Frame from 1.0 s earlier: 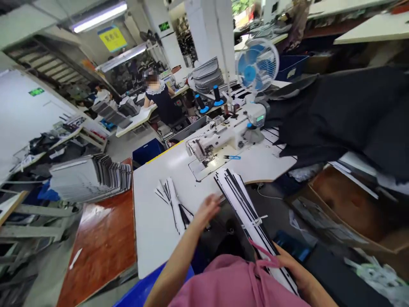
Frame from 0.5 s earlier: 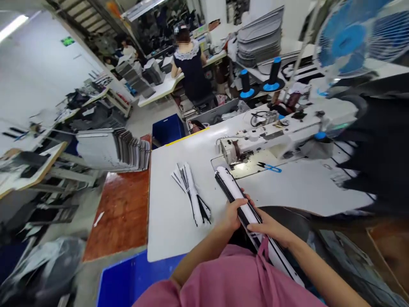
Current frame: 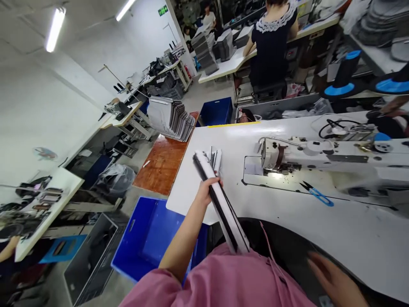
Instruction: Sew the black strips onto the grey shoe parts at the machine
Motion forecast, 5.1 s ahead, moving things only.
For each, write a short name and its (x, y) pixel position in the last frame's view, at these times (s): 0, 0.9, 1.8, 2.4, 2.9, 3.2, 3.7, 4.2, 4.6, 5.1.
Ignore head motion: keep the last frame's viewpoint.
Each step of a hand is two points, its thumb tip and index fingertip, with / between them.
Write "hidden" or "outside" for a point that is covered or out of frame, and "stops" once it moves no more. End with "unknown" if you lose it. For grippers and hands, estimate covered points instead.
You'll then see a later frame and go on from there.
large bundle of black and white strips: (219, 200) (188, 204) (185, 189) (184, 187) (182, 186) (183, 186) (183, 186) (181, 188) (176, 190) (169, 199)
left hand: (217, 177)/(215, 172) (187, 198)/(188, 194) (180, 184)/(184, 181) (178, 182)/(182, 179) (178, 182)/(181, 179) (179, 181)/(181, 180) (178, 183)/(181, 181) (177, 183)/(179, 181) (176, 184)/(178, 183) (170, 193)/(171, 192)
right hand: (287, 242)/(286, 234) (192, 208)/(197, 211) (188, 194)/(193, 189) (189, 192)/(192, 185) (186, 191)/(190, 186) (184, 193)/(189, 192) (185, 192)/(190, 189) (188, 187)/(192, 185) (179, 189)/(185, 190) (186, 186)/(188, 183)

